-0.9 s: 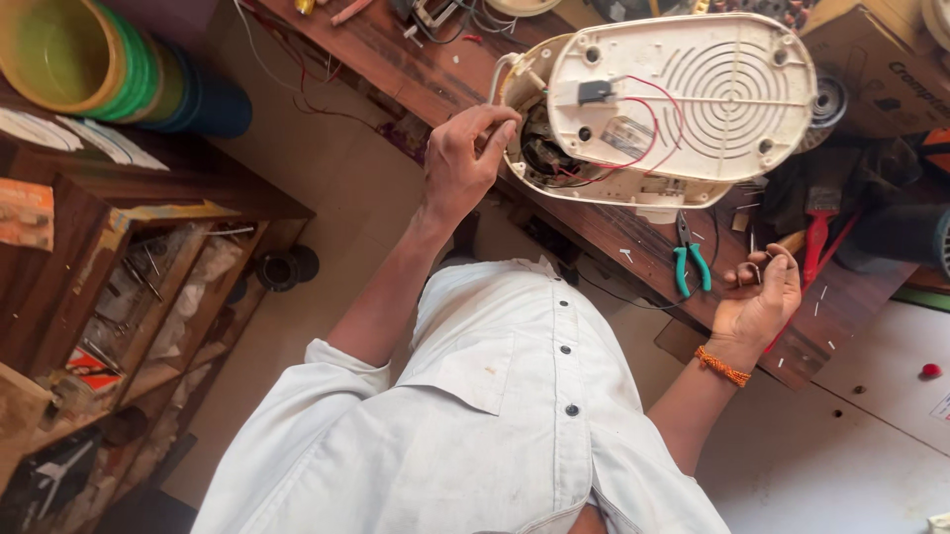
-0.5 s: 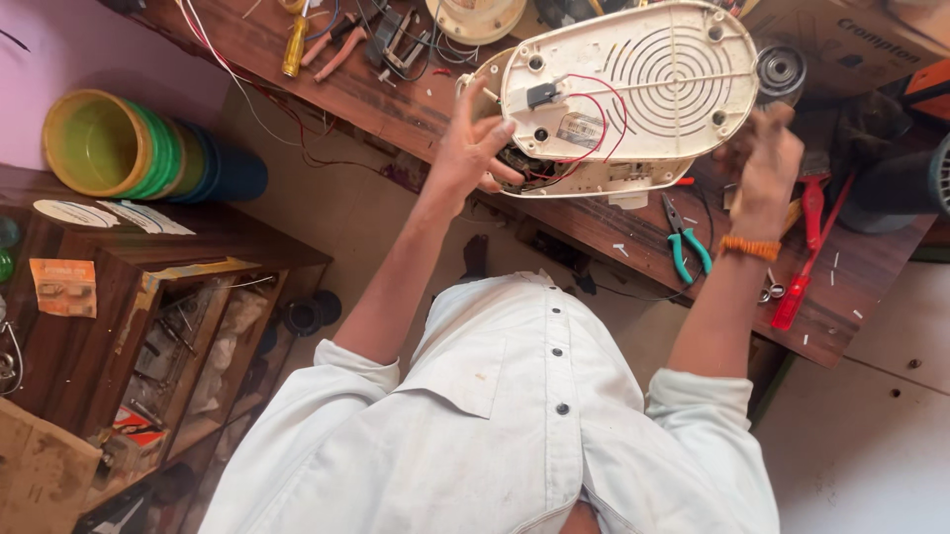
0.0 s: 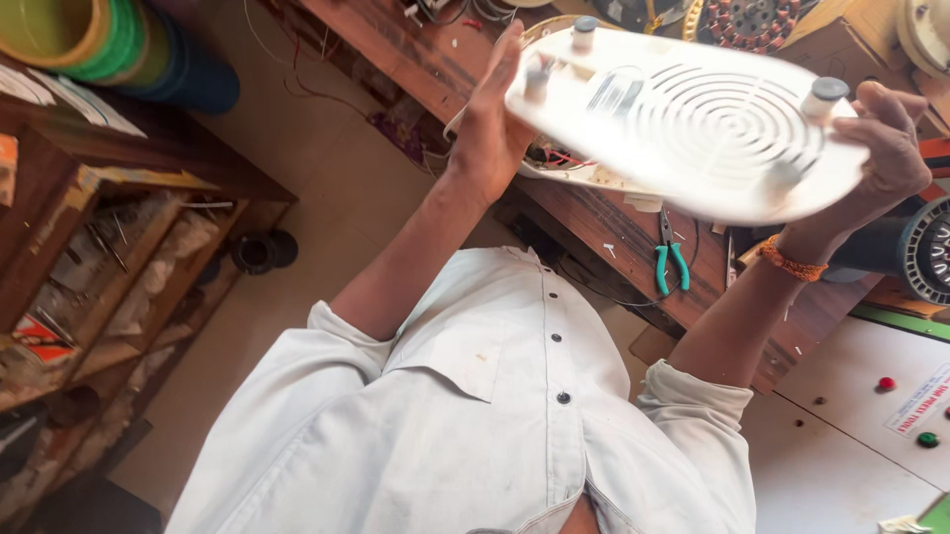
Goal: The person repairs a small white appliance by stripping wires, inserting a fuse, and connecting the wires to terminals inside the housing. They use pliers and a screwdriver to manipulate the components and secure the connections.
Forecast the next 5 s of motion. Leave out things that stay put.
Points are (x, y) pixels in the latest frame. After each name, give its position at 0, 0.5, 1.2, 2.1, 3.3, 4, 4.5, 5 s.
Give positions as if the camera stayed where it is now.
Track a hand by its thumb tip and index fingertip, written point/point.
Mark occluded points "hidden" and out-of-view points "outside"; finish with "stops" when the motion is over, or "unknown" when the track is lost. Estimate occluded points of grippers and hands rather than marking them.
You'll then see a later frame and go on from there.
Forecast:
white vented appliance base cover: (686, 126) (629, 95) (623, 117) (633, 122) (627, 122) (626, 122) (666, 175) (635, 198)
left hand: (502, 58)/(525, 26) (508, 63)/(491, 6) (565, 126)/(550, 78) (579, 122)/(571, 62) (559, 124)/(544, 49) (561, 116)/(546, 59) (579, 151)/(572, 21) (564, 151)/(600, 128)
right hand: (828, 119)/(841, 120) (839, 206)/(837, 141) (743, 215)/(737, 173) (743, 209)/(729, 172) (738, 211)/(726, 174) (743, 199)/(729, 184) (814, 248)/(796, 233) (699, 251)/(712, 236)

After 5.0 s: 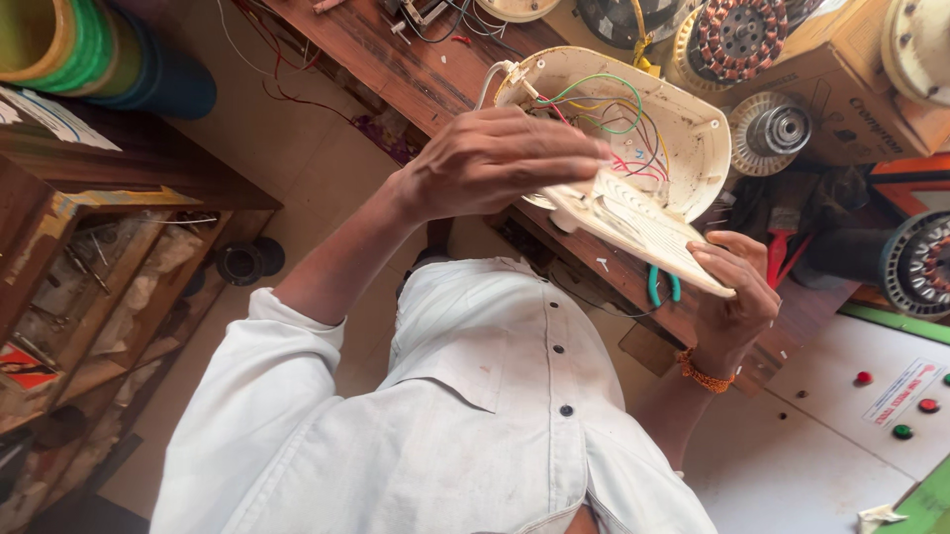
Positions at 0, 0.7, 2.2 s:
white vented appliance base cover: (631, 227) (600, 162) (592, 148)
white power cord: (484, 89) (484, 89) (438, 117)
left hand: (560, 181)/(597, 166) (505, 120)/(514, 121) (333, 178)/(337, 165)
right hand: (691, 268)/(702, 252) (609, 246)/(624, 224) (467, 251)/(464, 240)

